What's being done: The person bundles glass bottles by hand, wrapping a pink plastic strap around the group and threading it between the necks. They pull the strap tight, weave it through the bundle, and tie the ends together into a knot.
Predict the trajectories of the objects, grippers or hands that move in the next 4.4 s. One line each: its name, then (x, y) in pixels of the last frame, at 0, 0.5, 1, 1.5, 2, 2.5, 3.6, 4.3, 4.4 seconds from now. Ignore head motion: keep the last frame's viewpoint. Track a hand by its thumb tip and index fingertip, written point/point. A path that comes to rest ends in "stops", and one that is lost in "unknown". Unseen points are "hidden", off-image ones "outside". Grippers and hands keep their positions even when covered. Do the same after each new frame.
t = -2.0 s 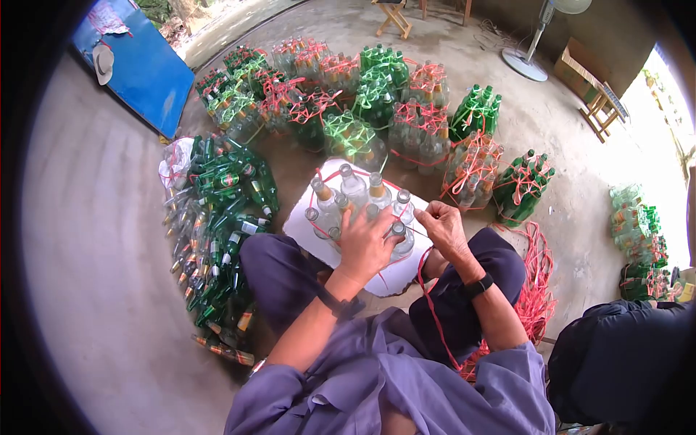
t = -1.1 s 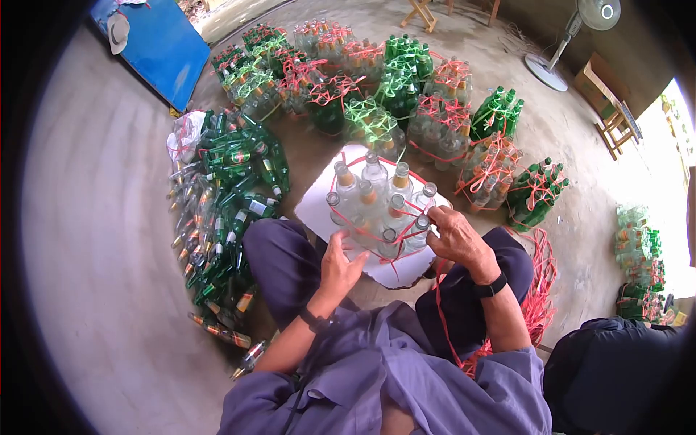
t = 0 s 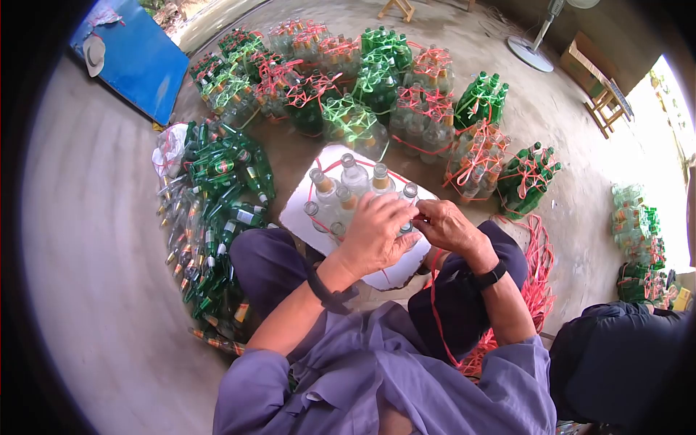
pink plastic strap: (434, 272) (432, 268) (442, 266) (459, 239) (445, 227) (441, 207) (433, 202) (429, 218) (430, 218)
left hand: (410, 231)/(413, 212) (408, 232)/(413, 221) (406, 234)/(411, 224) (408, 232)/(410, 221) (409, 230)/(411, 219) (411, 229)/(408, 219) (409, 229)/(407, 218) (403, 202)/(395, 200) (403, 204)/(396, 202)
right hand: (420, 221)/(424, 220) (420, 213)/(426, 209) (429, 209)/(431, 206) (407, 189)/(405, 186) (406, 177)/(400, 175) (403, 164)/(395, 162) (401, 158)/(401, 155) (396, 186)/(405, 189) (394, 186)/(403, 189)

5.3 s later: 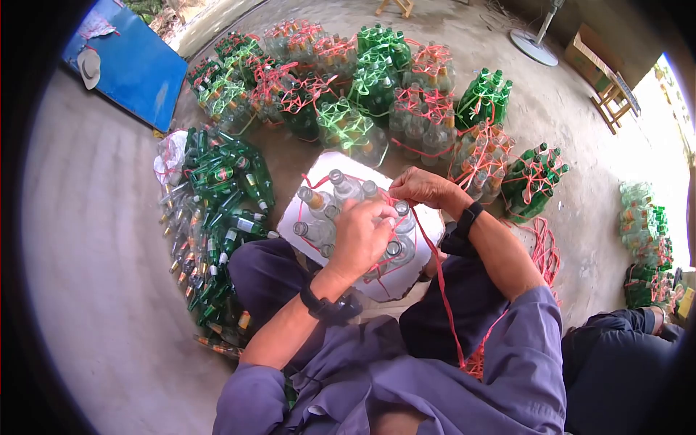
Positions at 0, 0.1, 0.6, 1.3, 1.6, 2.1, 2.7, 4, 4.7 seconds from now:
pink plastic strap: (428, 241) (429, 241) (437, 240) (441, 230) (437, 230) (438, 230) (432, 222) (416, 222) (420, 226)
left hand: (390, 223)/(391, 218) (388, 225)/(390, 218) (380, 226)/(383, 228) (366, 235)/(366, 229) (359, 233)/(361, 228) (355, 228)/(362, 215) (380, 244)/(372, 213) (391, 254)/(391, 239) (392, 254)/(389, 242)
right hand: (388, 197)/(393, 204) (389, 196)/(393, 204) (391, 188)/(397, 199) (393, 197)/(398, 202) (391, 199)/(395, 205) (393, 198)/(400, 206) (401, 154)/(396, 167) (378, 153)/(384, 166) (382, 168)/(392, 176)

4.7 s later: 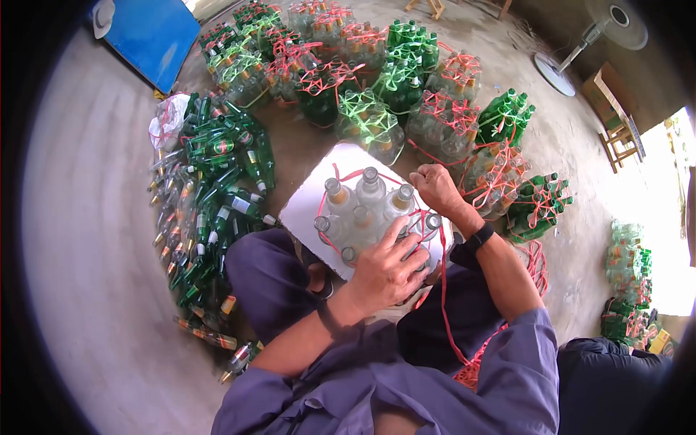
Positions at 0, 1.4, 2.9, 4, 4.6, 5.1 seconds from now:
pink plastic strap: (443, 239) (449, 266) (418, 292) (428, 290) (417, 304) (399, 246)
left hand: (421, 267)/(422, 256) (351, 314)/(349, 309) (340, 240)/(326, 209) (378, 284)/(382, 263) (372, 251)/(380, 228) (383, 238)/(390, 225)
right hand: (414, 175)/(421, 184) (418, 204)/(425, 209) (410, 237)/(407, 241) (434, 232)/(434, 236) (406, 252)/(408, 254) (379, 265)/(406, 250)

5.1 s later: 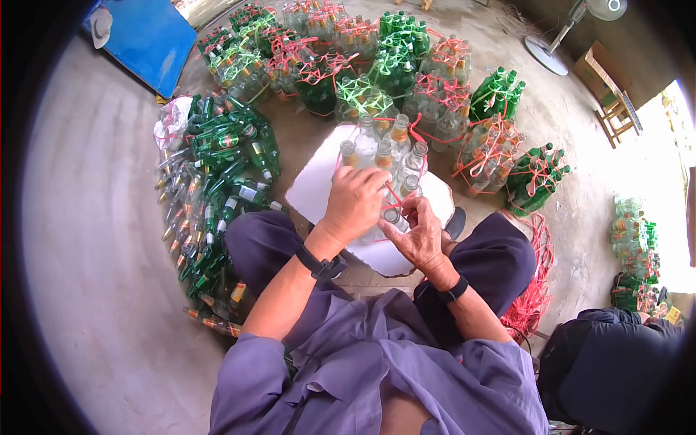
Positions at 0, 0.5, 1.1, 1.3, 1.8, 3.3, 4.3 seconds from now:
bundle of clear glass bottles: (381, 176) (381, 177) (380, 177) (380, 177) (381, 177) (377, 179) (363, 169)
pink plastic strap: (398, 200) (399, 202) (401, 203) (400, 203) (399, 203) (398, 266) (372, 265)
left hand: (382, 193)/(388, 179) (381, 192)/(388, 179) (378, 192)/(385, 178) (375, 191)/(382, 176) (378, 190)/(385, 178) (367, 232)/(350, 212) (325, 219)/(311, 205)
right hand: (381, 222)/(406, 205) (404, 222)/(404, 213) (405, 217)/(403, 213) (402, 224)/(403, 210) (386, 228)/(406, 218) (382, 213)/(391, 218) (350, 216)/(362, 210)

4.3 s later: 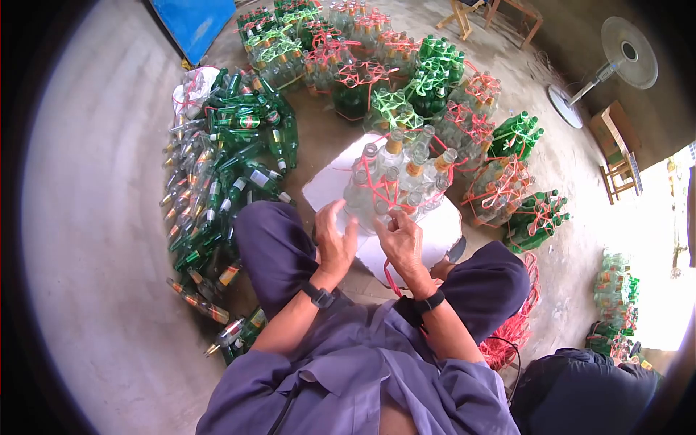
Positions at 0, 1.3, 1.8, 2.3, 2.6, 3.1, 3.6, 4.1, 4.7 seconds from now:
bundle of clear glass bottles: (398, 179) (408, 184) (413, 185) (406, 184) (405, 182) (404, 181) (403, 181) (411, 177) (413, 179)
pink plastic strap: (388, 272) (409, 273) (410, 272) (435, 280) (443, 263) (432, 251) (439, 260) (431, 254) (437, 249)
left hand: (352, 220)/(341, 203) (395, 210)/(403, 189) (398, 195)/(398, 173) (397, 208)/(409, 190) (396, 206)/(405, 191) (395, 206)/(402, 195) (395, 205)/(402, 197) (422, 189)/(435, 173) (424, 193)/(434, 180)
right hand: (377, 221)/(387, 218) (412, 225)/(411, 236) (414, 229)/(410, 234) (425, 225)/(432, 234) (428, 198)/(436, 207) (429, 196)/(436, 202) (431, 204)/(432, 205) (424, 195)/(425, 210) (422, 203)/(424, 217)

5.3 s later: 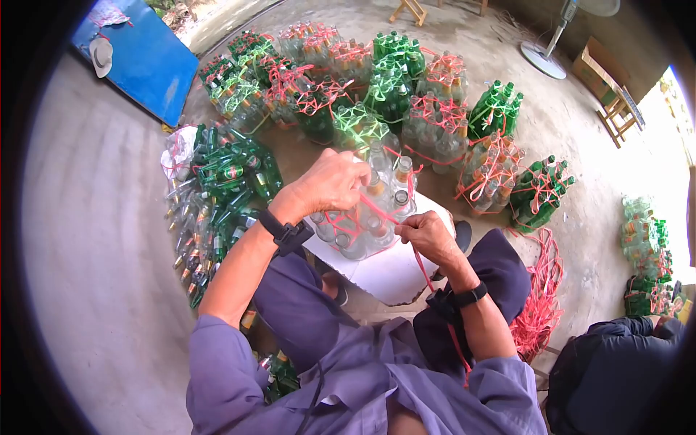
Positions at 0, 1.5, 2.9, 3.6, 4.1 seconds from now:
pink plastic strap: (391, 220) (387, 221) (393, 238) (400, 236) (404, 239)
left hand: (353, 190)/(362, 186) (360, 192)/(375, 175) (370, 236)/(380, 213) (372, 235)/(381, 211) (375, 234)/(381, 209)
right hand: (397, 227)/(403, 237) (394, 230)/(398, 246) (398, 246)/(402, 262) (406, 243)/(424, 255) (410, 247)/(425, 262)

